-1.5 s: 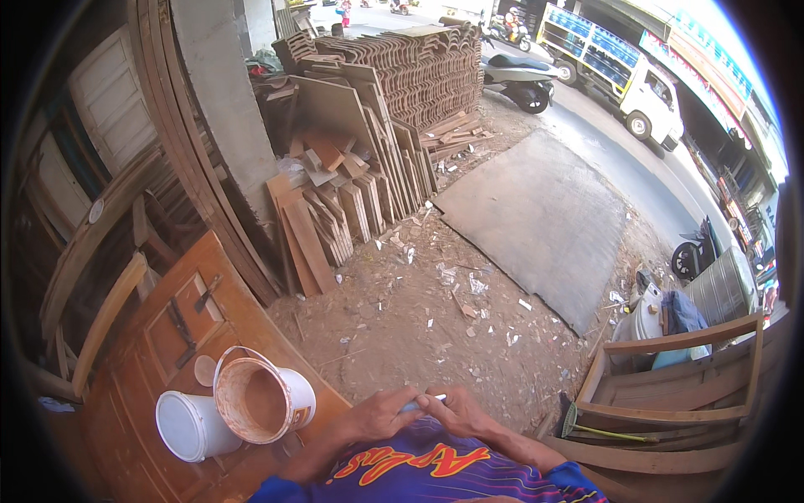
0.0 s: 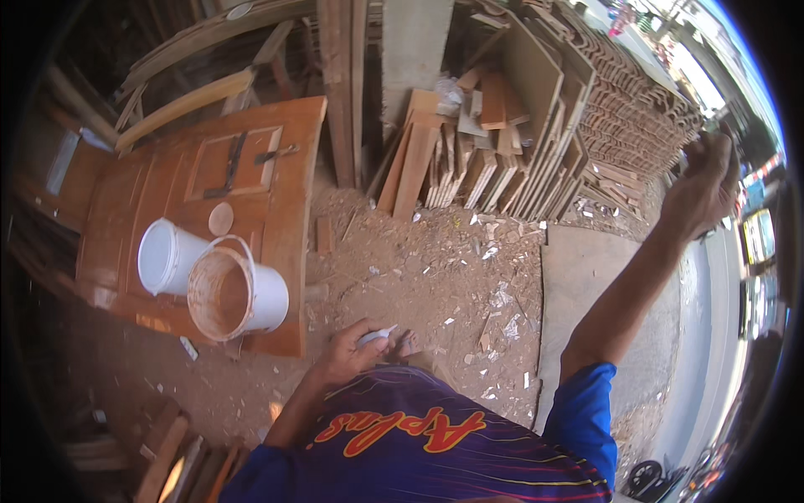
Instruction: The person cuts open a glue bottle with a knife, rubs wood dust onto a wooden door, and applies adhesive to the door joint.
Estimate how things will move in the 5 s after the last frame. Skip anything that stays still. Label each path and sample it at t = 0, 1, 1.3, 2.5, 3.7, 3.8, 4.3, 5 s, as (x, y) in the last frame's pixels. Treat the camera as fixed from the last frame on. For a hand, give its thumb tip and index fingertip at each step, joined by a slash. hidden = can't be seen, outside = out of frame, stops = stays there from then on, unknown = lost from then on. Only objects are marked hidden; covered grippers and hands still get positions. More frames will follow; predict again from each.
small white glue bottle: (374, 336) (233, 412) (255, 400) (290, 361) (297, 354) (300, 354) stops
wooden-handled putty knife: (274, 155) (273, 155) (277, 170) (290, 352) (278, 372) (281, 370) (278, 361) (279, 351)
left hand: (384, 341)/(389, 334) (240, 407)/(242, 403) (258, 394)/(263, 391) (291, 360)/(301, 364) (294, 348)/(306, 355) (295, 348)/(307, 357) (298, 349)/(309, 359) (299, 352)/(309, 350)
right hand: (712, 140)/(708, 126) (302, 153)/(295, 135) (303, 175)/(309, 169) (300, 346)/(305, 344) (291, 366)/(287, 356) (291, 364)/(290, 358) (286, 356)/(288, 352) (291, 355)/(293, 351)

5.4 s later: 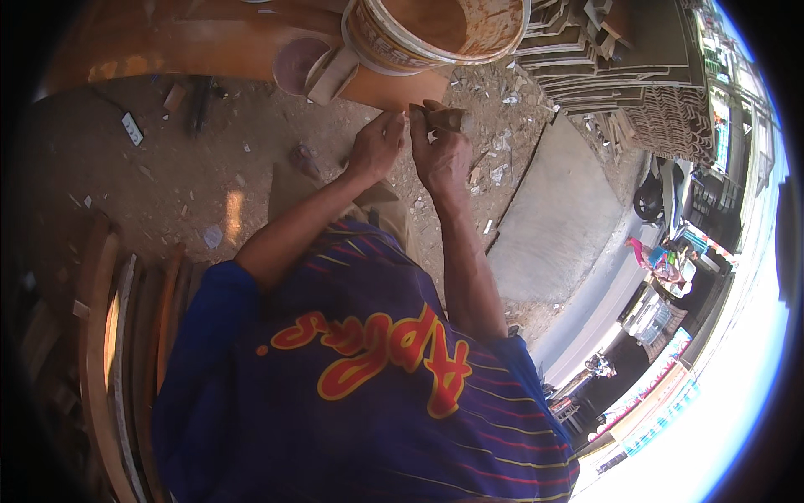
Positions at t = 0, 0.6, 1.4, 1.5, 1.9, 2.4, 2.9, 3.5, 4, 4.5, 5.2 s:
small white glue bottle: (400, 121) (375, 136) (371, 135) (368, 135) (398, 119) (398, 120) (398, 124) hidden hidden (407, 129) (413, 125)
wooden-handled putty knife: (436, 118) (473, 85) (452, 76) (437, 72) (458, 124) (440, 120) (433, 118) (431, 116) (424, 128) (438, 133) (440, 127)
left hand: (400, 116)/(403, 132) (380, 104)/(382, 120) (383, 106)/(385, 113) (377, 106)/(381, 113) (401, 114)/(400, 138) (402, 117)/(402, 140) (403, 119)/(402, 142) (404, 131)/(404, 142) (409, 130)/(409, 136) stops
right hand: (417, 118)/(421, 113) (466, 92)/(462, 83) (449, 72)/(432, 74) (430, 70)/(418, 78) (502, 117)/(460, 119) (485, 113)/(444, 111) (476, 118)/(429, 118) (466, 119)/(430, 116) (446, 161)/(417, 131) (491, 170)/(441, 132) (518, 169)/(449, 127)

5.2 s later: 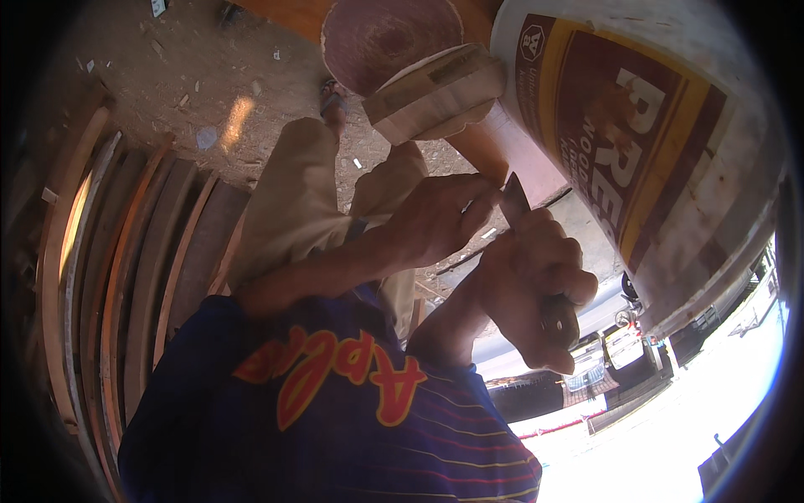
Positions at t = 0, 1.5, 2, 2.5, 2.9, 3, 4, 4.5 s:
small white glue bottle: (495, 191) (291, 134) outside outside stops
wooden-handled putty knife: (536, 258) (595, 192) (505, 178) (514, 193) (500, 164) (501, 180) (488, 212) (495, 226)
left hand: (492, 200)/(489, 195) (290, 119)/(295, 87) outside outside outside outside outside outside
right hand: (575, 377)/(550, 286) (582, 183)/(583, 179) (500, 172)/(513, 160) (512, 179)/(531, 168) (496, 174)/(492, 173) (494, 187)/(495, 184) (495, 213)/(477, 212) (499, 228)/(487, 227)

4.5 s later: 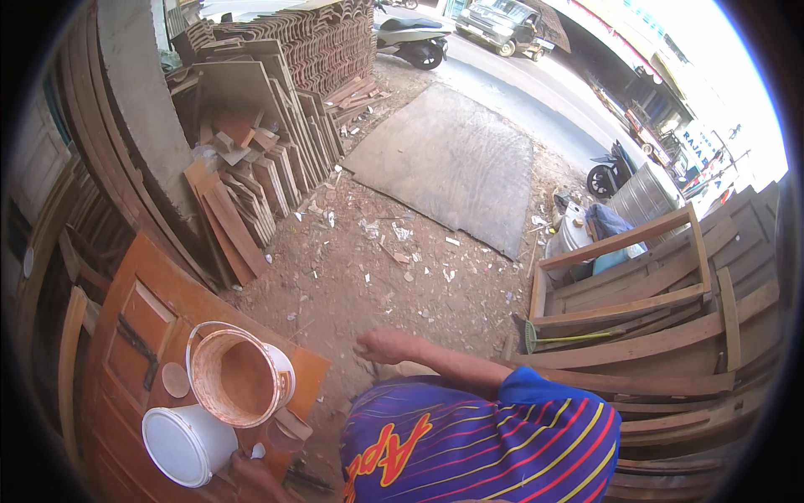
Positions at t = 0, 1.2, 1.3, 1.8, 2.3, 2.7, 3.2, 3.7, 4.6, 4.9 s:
wooden-handled putty knife: (361, 350) (361, 358) (361, 358) (344, 356) (353, 362) (347, 352) (365, 338) (367, 316) (363, 314) (358, 314)
left hand: (244, 452)/(242, 453) (231, 479)/(230, 484) (229, 483)/(227, 488) (299, 419)/(294, 411) (339, 382)/(337, 376) (338, 372)/(334, 368) (350, 351)/(350, 354) (358, 336)/(356, 337) (357, 336)/(356, 339) (350, 332)/(349, 336)
right hand: (356, 352)/(367, 349) (358, 361)/(365, 355) (358, 361)/(364, 356) (340, 369)/(325, 359) (345, 377)/(334, 373) (340, 365)/(335, 361) (360, 339)/(349, 330) (368, 326)/(356, 316) (363, 320)/(353, 307) (354, 324)/(346, 319)

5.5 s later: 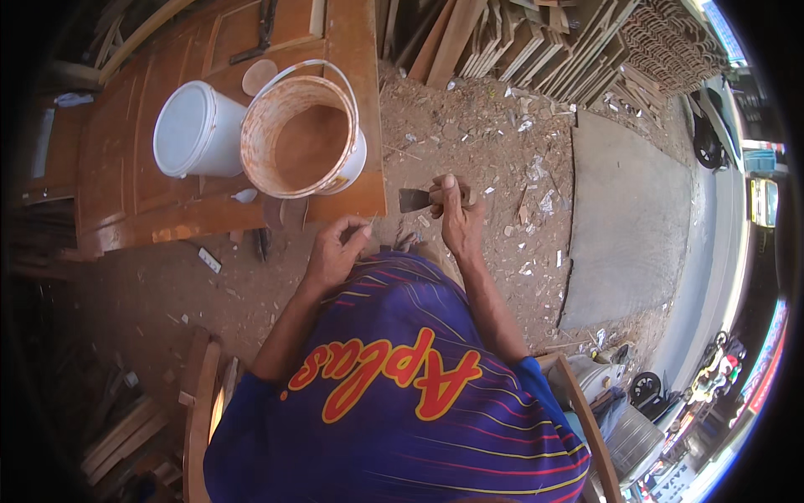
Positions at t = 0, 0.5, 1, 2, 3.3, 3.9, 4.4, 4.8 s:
wooden-handled putty knife: (433, 199) (380, 197) (376, 221) (373, 229) (372, 224) (377, 225) (367, 228) (363, 217)
right hand: (446, 179)/(432, 187) (382, 200)/(389, 195) (383, 225)/(376, 219) (384, 236)/(374, 223) (382, 228)/(378, 226) (384, 228)/(377, 221) (380, 234)/(372, 222) (377, 225)/(370, 217)

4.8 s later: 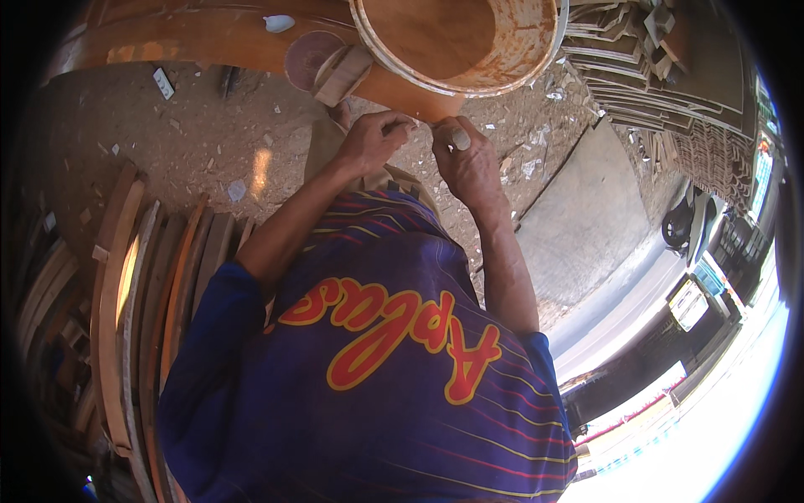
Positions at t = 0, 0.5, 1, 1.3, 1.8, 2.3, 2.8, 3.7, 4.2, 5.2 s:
small white glue bottle: (279, 24) (279, 24) (279, 24) (279, 24) (279, 24) (275, 53) (265, 75) (482, 168) (577, 220) hidden
wooden-handled putty knife: (452, 136) (432, 123) (401, 87) (424, 91) stops
thin pin-like stick: (418, 123) (381, 119) (329, 97) (349, 94) (344, 83) (286, 22) (275, 34) (560, 164) (611, 214) hidden
left hand: (407, 130)/(409, 127) (379, 125)/(383, 130) (315, 107)/(324, 101) (337, 101)/(354, 95) (281, 41)/(259, 15) (290, 61)/(288, 30) (281, 83)/(281, 48) (498, 191)/(498, 171) (584, 236)/(582, 215) (555, 83)/(539, 53)
right hand: (437, 137)/(435, 124) (445, 139)/(444, 113) (392, 118)/(407, 86) (352, 121)/(354, 98) (340, 104)/(343, 93) (273, 49)/(274, 39) (279, 41)/(281, 35) (540, 185)/(528, 179) (591, 222)/(596, 214) (407, 58)/(403, 55)

